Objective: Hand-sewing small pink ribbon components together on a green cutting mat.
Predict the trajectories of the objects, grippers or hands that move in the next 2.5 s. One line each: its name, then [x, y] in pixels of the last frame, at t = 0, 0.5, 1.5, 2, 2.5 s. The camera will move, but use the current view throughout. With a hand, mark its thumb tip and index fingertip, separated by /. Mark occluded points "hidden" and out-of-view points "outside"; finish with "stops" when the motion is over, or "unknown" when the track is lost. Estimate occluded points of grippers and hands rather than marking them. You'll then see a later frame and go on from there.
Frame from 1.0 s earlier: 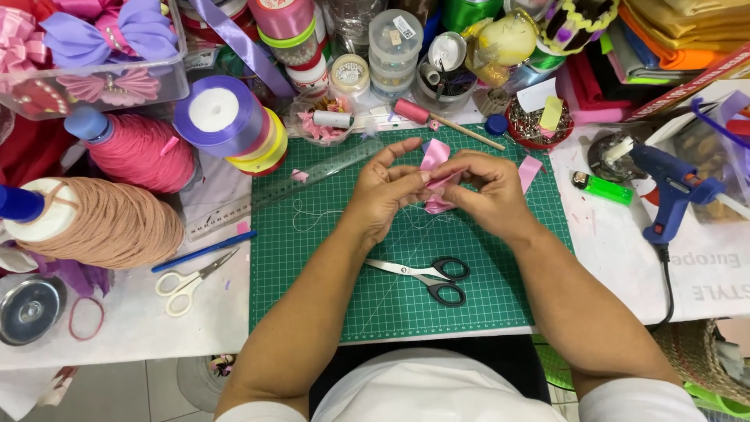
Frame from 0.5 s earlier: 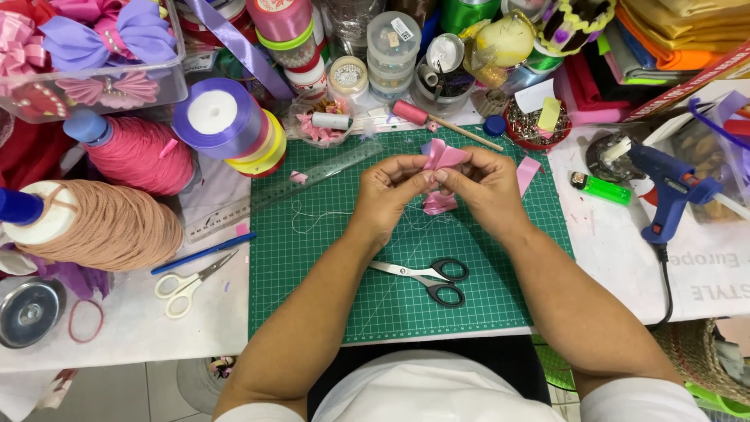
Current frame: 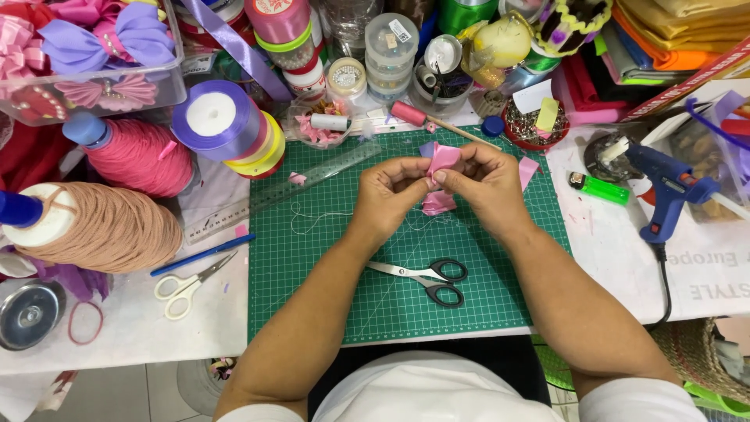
left hand: [438, 182]/[436, 160] [433, 179]/[437, 161] [437, 179]/[434, 161] [428, 170]/[424, 144] [438, 183]/[428, 149]
right hand: [431, 174]/[442, 163] [433, 175]/[452, 147] [440, 162]/[441, 159] [452, 155]/[449, 154] [451, 162]/[446, 166]

